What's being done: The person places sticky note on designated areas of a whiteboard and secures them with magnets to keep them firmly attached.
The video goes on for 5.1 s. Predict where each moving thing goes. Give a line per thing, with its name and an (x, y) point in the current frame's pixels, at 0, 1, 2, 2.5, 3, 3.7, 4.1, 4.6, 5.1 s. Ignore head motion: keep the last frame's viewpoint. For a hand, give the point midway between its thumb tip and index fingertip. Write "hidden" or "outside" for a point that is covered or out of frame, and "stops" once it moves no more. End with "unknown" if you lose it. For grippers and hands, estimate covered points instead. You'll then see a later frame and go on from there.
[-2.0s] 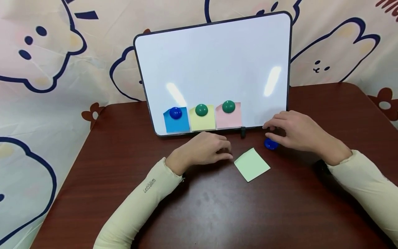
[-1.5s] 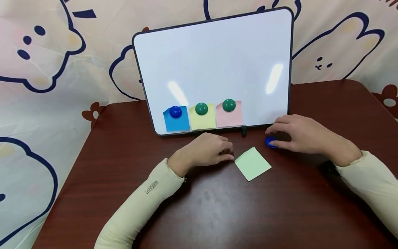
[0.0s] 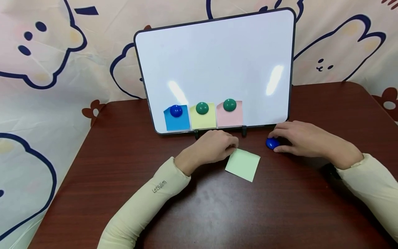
light green sticky note: (243, 165) (243, 140) (237, 139) (240, 130) (244, 124) (248, 121) (251, 120) (256, 117) (258, 114)
left hand: (230, 150) (229, 130) (225, 124) (226, 117) (229, 112) (231, 111) (234, 109) (238, 108) (241, 105)

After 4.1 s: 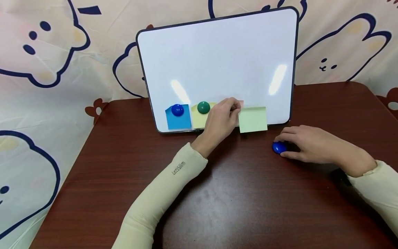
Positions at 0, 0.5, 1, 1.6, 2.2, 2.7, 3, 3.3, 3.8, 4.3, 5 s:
light green sticky note: (252, 120) (257, 117) (259, 114) stops
round blue magnet: (279, 147) (279, 148) (280, 148) (280, 147) (280, 147) (280, 148) (280, 148) (280, 148) (280, 146) (279, 142) (279, 135)
left hand: (235, 109) (239, 107) (242, 105) (244, 103) stops
right hand: (274, 149) (274, 149) (274, 149) (274, 149) (274, 149) (274, 150) (274, 149) (274, 149) (275, 147) (275, 144) (276, 138)

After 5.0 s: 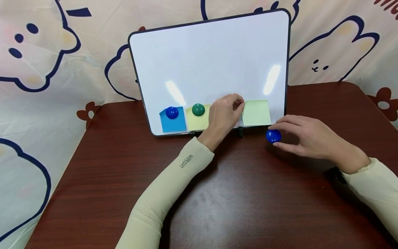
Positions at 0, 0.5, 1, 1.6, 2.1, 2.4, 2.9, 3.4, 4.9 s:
round blue magnet: (274, 136) (274, 135) (275, 132) (269, 124) (267, 121) (266, 120) (264, 119) (263, 118) (256, 110)
right hand: (270, 139) (270, 137) (271, 135) (266, 128) (264, 124) (263, 123) (260, 121) (259, 120) (252, 113)

